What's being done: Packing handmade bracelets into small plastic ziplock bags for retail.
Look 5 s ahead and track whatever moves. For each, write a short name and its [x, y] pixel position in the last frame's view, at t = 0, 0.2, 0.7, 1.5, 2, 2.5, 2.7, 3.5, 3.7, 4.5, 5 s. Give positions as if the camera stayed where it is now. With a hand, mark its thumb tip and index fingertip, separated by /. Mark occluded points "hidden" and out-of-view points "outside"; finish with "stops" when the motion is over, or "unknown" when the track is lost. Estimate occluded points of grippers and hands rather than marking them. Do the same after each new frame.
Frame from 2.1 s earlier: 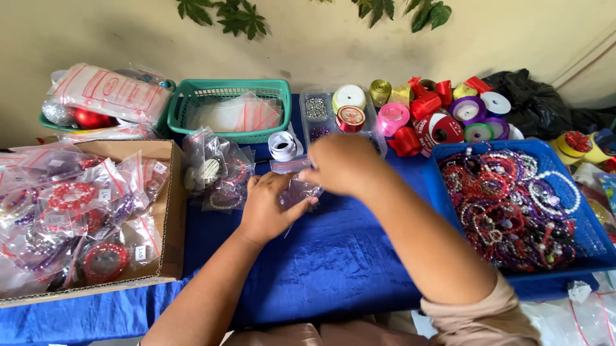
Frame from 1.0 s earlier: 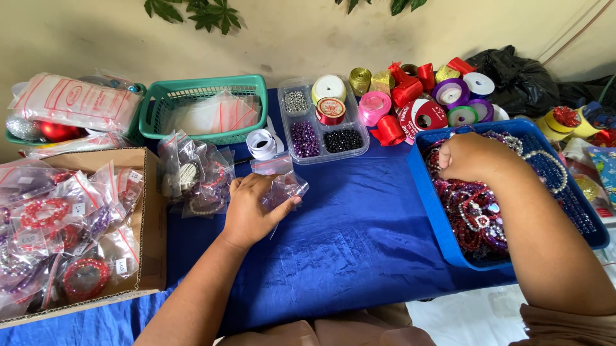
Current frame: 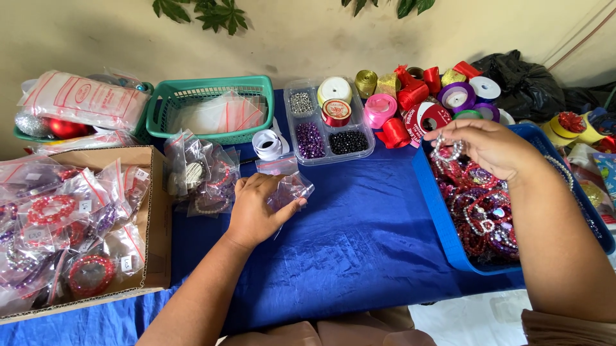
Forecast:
clear ziplock bag: [290, 190] [295, 196] hidden hidden [296, 220] stops
silver and pink bead bracelet: [446, 150] [441, 149] [442, 144] [436, 138] [357, 144] [283, 158] [279, 168] [291, 172] [288, 178] [297, 181] [293, 181]
left hand: [303, 206]/[288, 177] [315, 219]/[284, 157] [420, 163]/[420, 144] [422, 147]/[418, 145] [347, 154]/[347, 143] [277, 167]/[283, 155] [285, 176]/[281, 158] [285, 181]/[280, 159] [289, 182]/[281, 156] [292, 191]/[286, 168] [295, 190]/[288, 178]
right hand: [448, 135]/[436, 136] [450, 127]/[445, 131] [450, 126]/[445, 126] [442, 125]/[439, 124] [360, 142]/[353, 129] [290, 166]/[288, 156] [294, 171]/[294, 158] [314, 172]/[315, 166] [309, 178]/[310, 164] [316, 178]/[313, 165] [307, 186]/[304, 173]

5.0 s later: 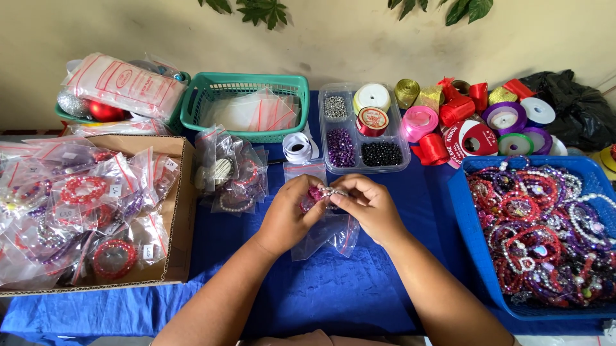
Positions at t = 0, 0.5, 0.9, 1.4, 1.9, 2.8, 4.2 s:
clear ziplock bag: [327, 236] [339, 238] [325, 196] [327, 195] [328, 196] [326, 197] [339, 202]
silver and pink bead bracelet: [324, 193] [373, 179] [371, 176] [353, 186] [345, 194] [335, 194] [340, 214]
left hand: [327, 203]/[320, 190] [340, 267]/[350, 207] [341, 223]/[327, 172] [335, 217]/[323, 170] [336, 217]/[325, 171] [338, 215]/[326, 171] [338, 227]/[325, 169]
right hand: [337, 199]/[335, 185] [381, 164]/[371, 166] [368, 175]/[365, 161] [346, 190]/[349, 185] [351, 185]/[349, 181] [344, 195]/[350, 183] [362, 183]/[359, 178]

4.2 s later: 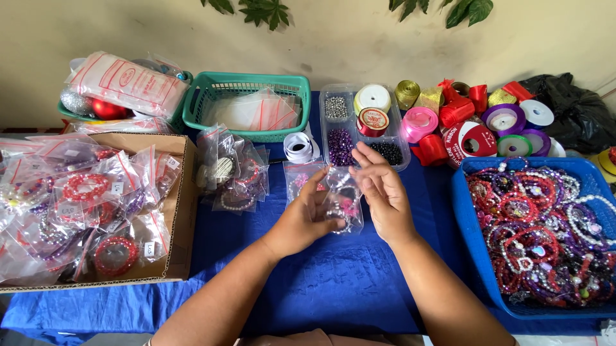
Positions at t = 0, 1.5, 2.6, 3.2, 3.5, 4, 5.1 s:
clear ziplock bag: [340, 200] [330, 203] [332, 203] [332, 205] [333, 207] [332, 208] [323, 195]
silver and pink bead bracelet: [341, 212] [330, 211] [333, 213] [332, 215] [333, 216] [332, 217] [325, 207]
left hand: [339, 225]/[326, 168] [316, 178]/[318, 180] [319, 182]/[321, 180] [323, 185]/[324, 181] [323, 184]/[324, 182] [322, 186]/[323, 185] [306, 174]/[312, 177]
right hand: [363, 181]/[360, 176] [338, 180]/[333, 172] [336, 185]/[334, 177] [335, 185]/[332, 180] [334, 185]/[331, 180] [334, 187]/[332, 183] [348, 177]/[340, 173]

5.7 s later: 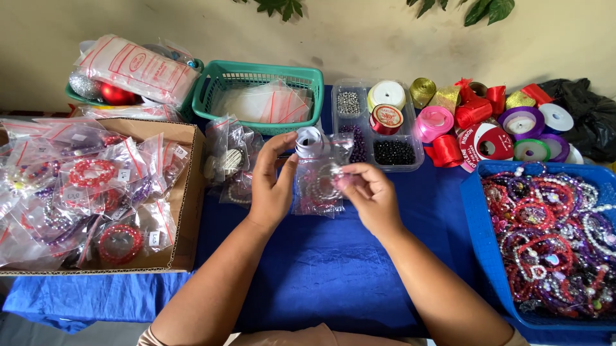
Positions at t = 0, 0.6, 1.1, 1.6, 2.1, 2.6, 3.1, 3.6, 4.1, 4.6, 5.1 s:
clear ziplock bag: [323, 175] [319, 192] [325, 200] stops
silver and pink bead bracelet: [329, 183] [320, 199] [321, 199] [321, 199] [321, 199] [321, 199] [321, 199] [321, 199] [321, 199] hidden hidden
clear ziplock bag: hidden hidden hidden [263, 109] [258, 99] [301, 107] [327, 171] [330, 183] [331, 183] [339, 188] [333, 190]
left hand: [296, 157]/[294, 136] [310, 178]/[315, 167] [301, 171]/[309, 169] [297, 171]/[306, 171] [297, 170]/[306, 170] [301, 173]/[308, 169] [325, 179]/[314, 146] [325, 178]/[324, 171] [320, 174]/[320, 172] [355, 220]/[342, 157] [343, 206]/[334, 161]
right hand: [345, 182]/[347, 173] [328, 192]/[332, 177] [311, 121]/[315, 110] [271, 111]/[277, 102] [275, 98]/[279, 75] [327, 110]/[329, 105] [351, 174]/[349, 169] [356, 183]/[354, 173] [357, 183]/[353, 179] [359, 183]/[349, 176] [344, 179]/[340, 171]

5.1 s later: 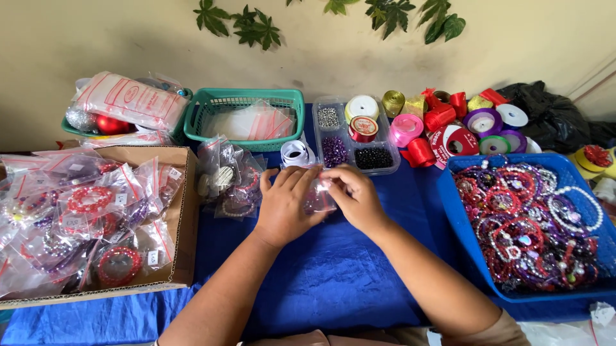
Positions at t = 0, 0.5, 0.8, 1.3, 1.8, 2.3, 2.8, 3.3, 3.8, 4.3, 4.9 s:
clear ziplock bag: [319, 193] [305, 186] [307, 187] [305, 188] [305, 189] [305, 188] [304, 189] [278, 196] stops
red and pink bead bracelet: hidden hidden hidden hidden [474, 191] [480, 169] [489, 144] [399, 149] [328, 165] [335, 171] [349, 208]
white bead bracelet: hidden hidden hidden hidden hidden [475, 187] [468, 171] [389, 186] [331, 198] [330, 204] [372, 193]
left hand: [329, 208]/[317, 166] [318, 199]/[302, 166] [324, 205]/[305, 168] [325, 209]/[308, 170] [325, 208]/[309, 171] [325, 207]/[309, 170] [325, 209]/[308, 169] [337, 211]/[327, 174] [332, 202]/[326, 192] [330, 197]/[326, 195] [378, 167]/[382, 170]
right hand: [328, 183]/[324, 176] [316, 177]/[308, 173] [329, 180]/[328, 175] [461, 177]/[460, 170] [472, 203]/[470, 194] [491, 163]/[480, 156] [514, 121]/[501, 133] [417, 120]/[397, 130] [336, 138]/[327, 149] [351, 149]/[336, 159] [351, 188]/[347, 192]

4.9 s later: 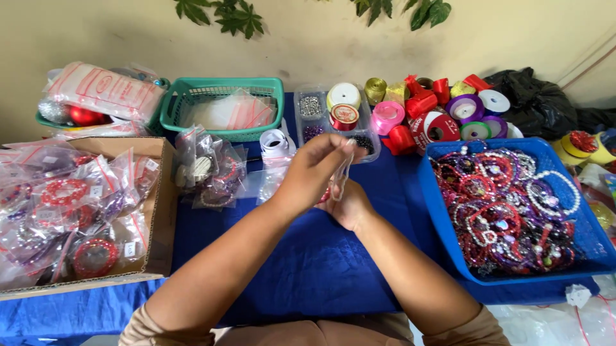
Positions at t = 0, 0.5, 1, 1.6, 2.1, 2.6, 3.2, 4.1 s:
clear ziplock bag: [258, 184] [258, 184] [258, 184] [285, 184] [287, 186] [288, 190] [288, 194] [293, 199]
red and pink bead bracelet: [326, 192] [307, 191] [308, 185] [311, 189] [317, 188] [305, 185] [297, 183] [287, 193]
white bead bracelet: [342, 174] [449, 160] [441, 171] stops
left hand: [348, 148]/[352, 151] [452, 130]/[463, 131] [434, 159]/[421, 162] [291, 219]/[283, 163] [278, 195]/[287, 171] [280, 189]/[287, 177] [280, 188]/[286, 176] [289, 197]/[294, 176]
right hand: [328, 172]/[324, 176] [320, 174]/[312, 181] [322, 176]/[312, 183] [316, 173]/[306, 176] [325, 174]/[311, 171] [318, 185]/[313, 182] [320, 185]/[315, 181] [303, 188]/[306, 183]

